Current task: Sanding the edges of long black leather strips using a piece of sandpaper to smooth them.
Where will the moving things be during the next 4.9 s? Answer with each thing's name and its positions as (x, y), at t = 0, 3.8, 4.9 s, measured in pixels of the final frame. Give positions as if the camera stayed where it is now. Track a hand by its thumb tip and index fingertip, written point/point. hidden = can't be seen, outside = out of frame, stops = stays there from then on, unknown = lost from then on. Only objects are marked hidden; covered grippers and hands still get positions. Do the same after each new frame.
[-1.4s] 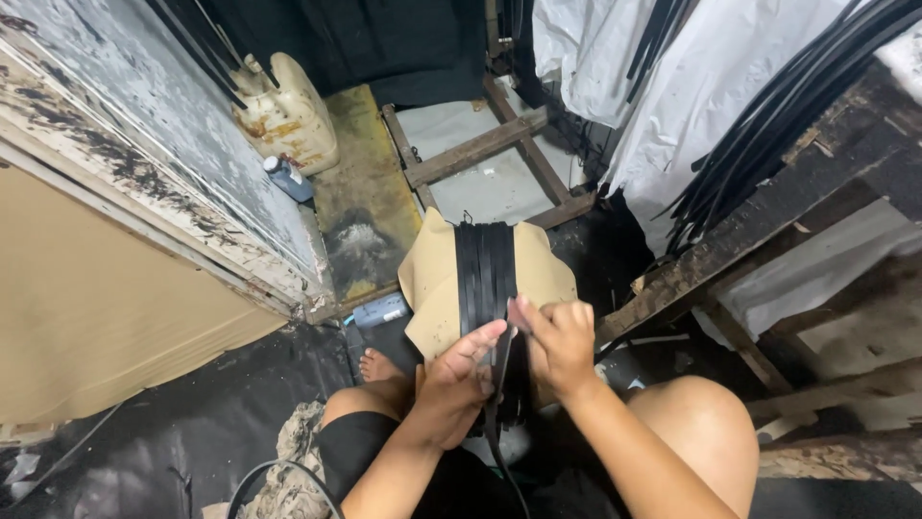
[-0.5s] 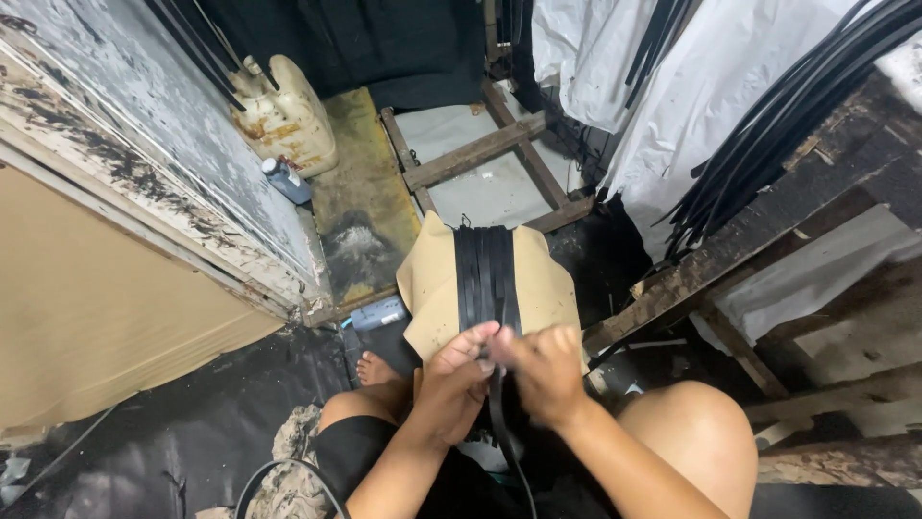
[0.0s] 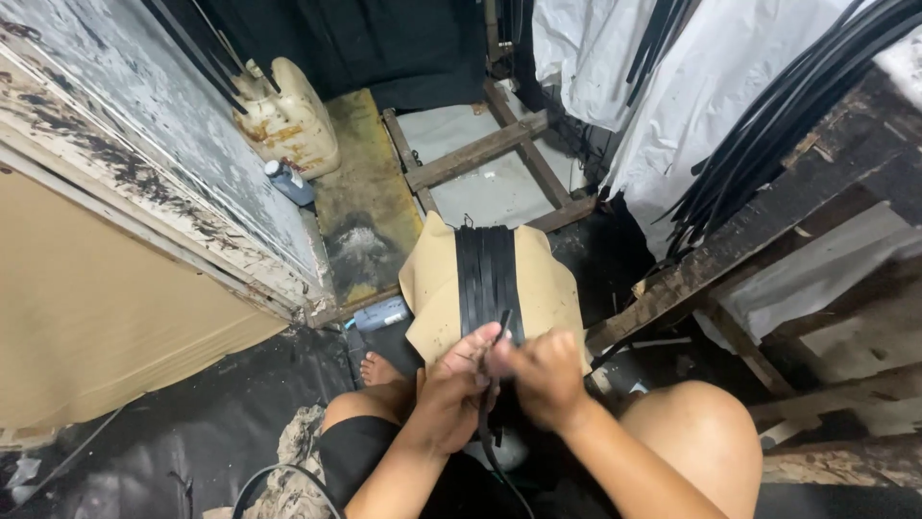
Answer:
small reddish sandpaper piece: (497, 356) hidden (583, 259)
left hand: (487, 381)/(497, 329) (465, 295)/(441, 271) (486, 353)/(471, 347)
right hand: (515, 355)/(502, 345) outside (573, 262)/(577, 254)

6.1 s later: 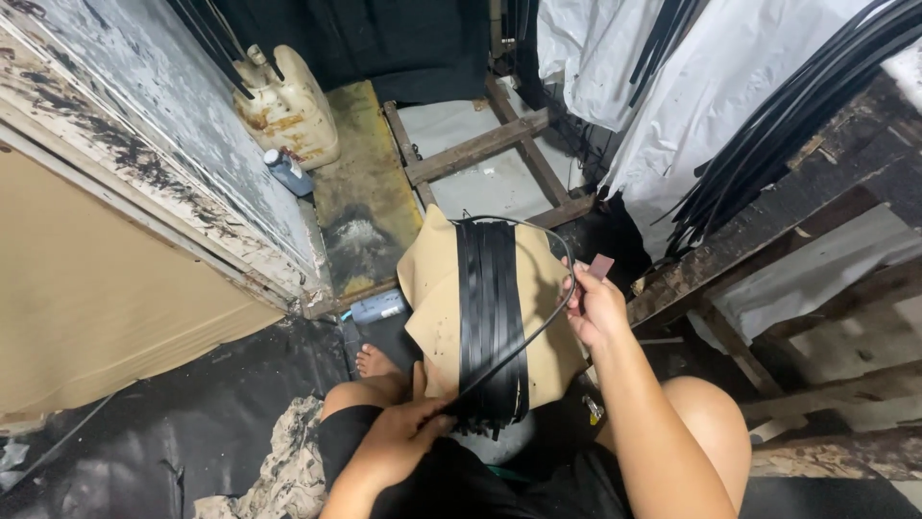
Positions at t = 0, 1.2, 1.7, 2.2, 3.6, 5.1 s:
small reddish sandpaper piece: (601, 267) (561, 281) (555, 283) (523, 298) (492, 328) (492, 318)
long black leather strip: (530, 337) (518, 320) (516, 324) (502, 322) (492, 366) (483, 366)
left hand: (445, 418)/(459, 412) (494, 381)/(495, 360) (502, 377)/(508, 357) (496, 334)/(495, 293) (485, 347)/(493, 326) (476, 376)/(479, 332)
right hand: (574, 266)/(565, 262) (527, 291)/(533, 296) (529, 287)/(533, 291) (532, 323)/(522, 298) (518, 340)/(501, 325) (506, 336)/(493, 326)

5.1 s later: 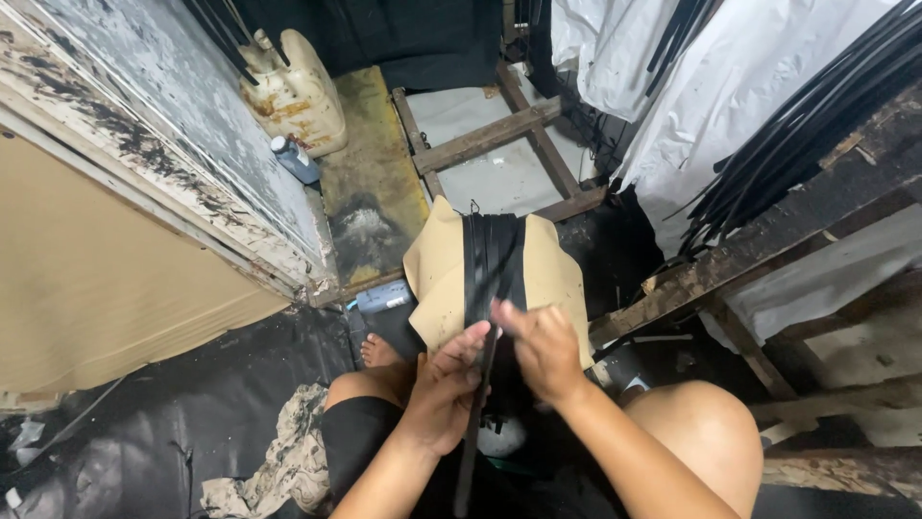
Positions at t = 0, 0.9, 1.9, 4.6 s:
small reddish sandpaper piece: (497, 311) (470, 350) (490, 329) outside
long black leather strip: (487, 360) (478, 377) (485, 374) (449, 399)
left hand: (479, 371)/(483, 325) (468, 348)/(474, 320) (476, 353)/(482, 329) (441, 363)/(446, 322)
right hand: (511, 330)/(498, 320) (499, 360)/(476, 349) (509, 341)/(498, 326) (723, 517)/(726, 506)

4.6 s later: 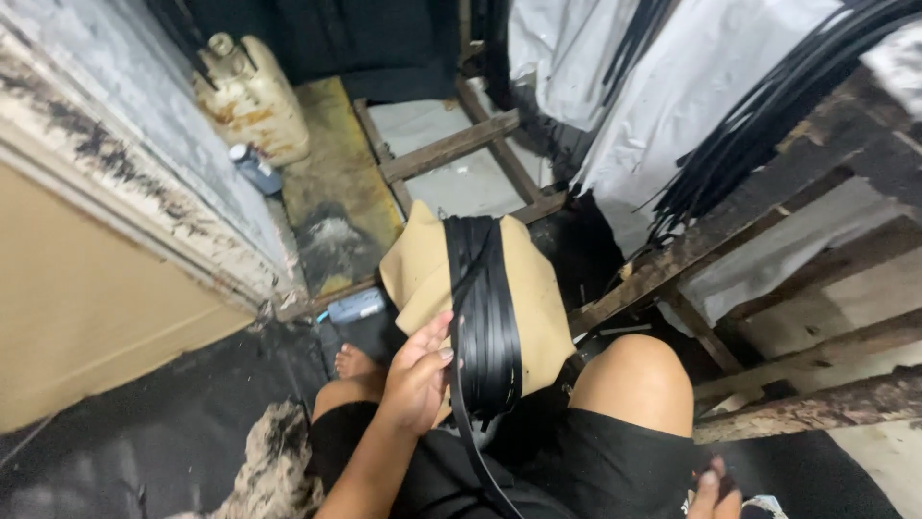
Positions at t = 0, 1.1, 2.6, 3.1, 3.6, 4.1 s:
small reddish sandpaper piece: (723, 479) (509, 318) (500, 288) (488, 318) (481, 333) (475, 345)
long black leather strip: (458, 389) (500, 361) (493, 343) (483, 356) (485, 356) (478, 361)
left hand: (449, 354)/(449, 315) (497, 348)/(498, 297) (488, 357)/(491, 307) (483, 348)/(480, 303) (481, 345)/(479, 307) (471, 334)/(469, 298)
right hand: (711, 476)/(710, 467) (508, 314)/(556, 349) (511, 297)/(510, 286) (513, 332)/(491, 314) (489, 325)/(521, 361) (504, 354)/(481, 340)

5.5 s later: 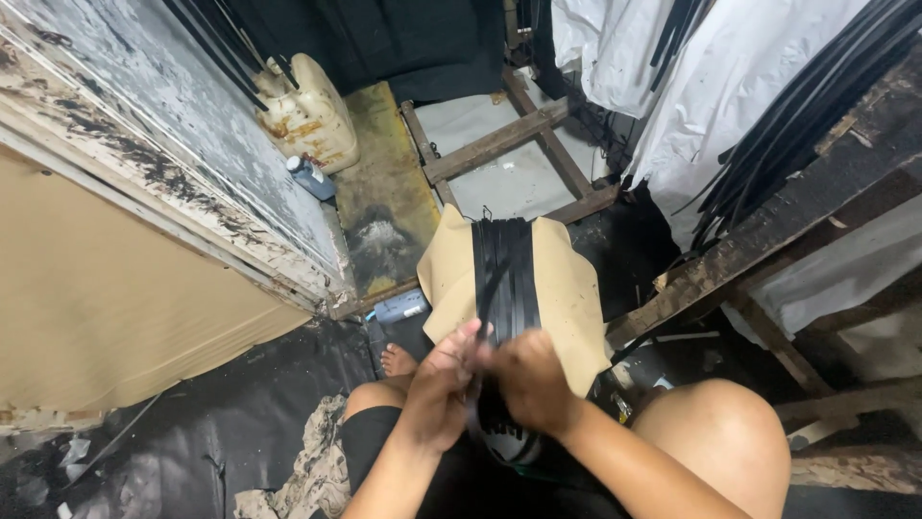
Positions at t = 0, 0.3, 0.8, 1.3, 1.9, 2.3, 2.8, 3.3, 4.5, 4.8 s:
small reddish sandpaper piece: (477, 355) (469, 367) (490, 308) (482, 344) (476, 366) (481, 331) (468, 367) (486, 316) (496, 315) (470, 368)
long black leather strip: (474, 383) (472, 386) (488, 369) (478, 378) (473, 382) (491, 367) (472, 382) (488, 372) (494, 372) (476, 385)
left hand: (469, 377)/(477, 325) (469, 368)/(475, 324) (482, 377)/(488, 332) (472, 371)/(479, 321) (471, 369)/(473, 325) (479, 352)/(482, 331) (469, 365)/(473, 325) (480, 375)/(482, 339) (484, 380)/(490, 336) (477, 356)/(472, 315)
right hand: (505, 372)/(475, 359) (491, 378)/(467, 364) (512, 329)/(498, 309) (509, 364)/(486, 343) (494, 379)/(473, 364) (502, 358)/(487, 332) (494, 387)/(473, 367) (512, 336)/(494, 314) (518, 330)/(504, 310) (500, 382)/(478, 360)

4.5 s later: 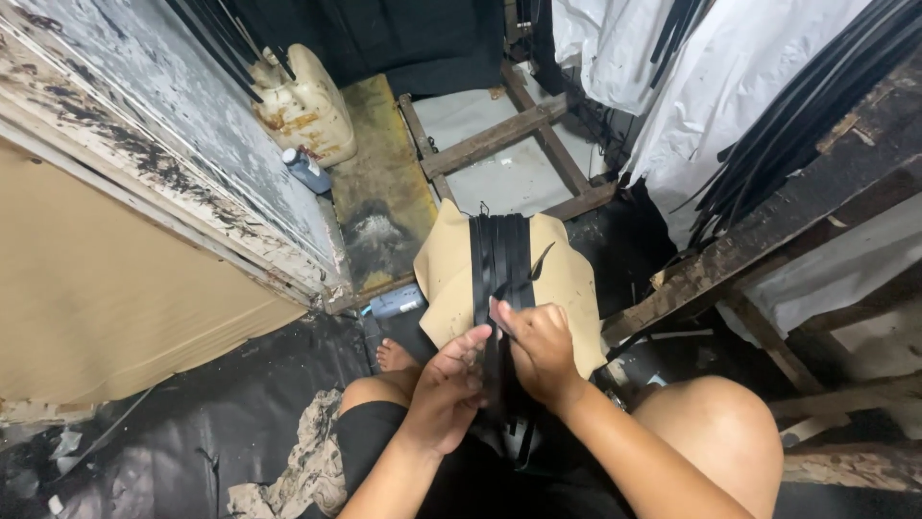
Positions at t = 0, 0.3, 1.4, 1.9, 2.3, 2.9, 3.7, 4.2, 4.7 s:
small reddish sandpaper piece: (496, 310) (469, 364) (480, 354) (502, 301) (484, 339) (489, 314) (486, 338) (486, 324) (487, 326)
long black leather strip: (493, 368) (475, 381) (479, 378) (488, 368) (476, 370) (486, 362) (479, 374) (488, 364) (485, 363)
left hand: (483, 375)/(489, 331) (475, 352)/(470, 310) (470, 359)/(476, 342) (481, 362)/(491, 322) (473, 355)/(478, 302) (483, 370)/(490, 319) (470, 376)/(477, 320) (478, 359)/(485, 335) (482, 374)/(486, 321)
right hand: (517, 326)/(503, 306) (499, 378)/(476, 355) (496, 359)/(480, 328) (516, 324)/(512, 302) (508, 354)/(487, 335) (517, 330)/(499, 312) (501, 348)/(486, 333) (508, 338)/(495, 319) (514, 335)/(496, 318)

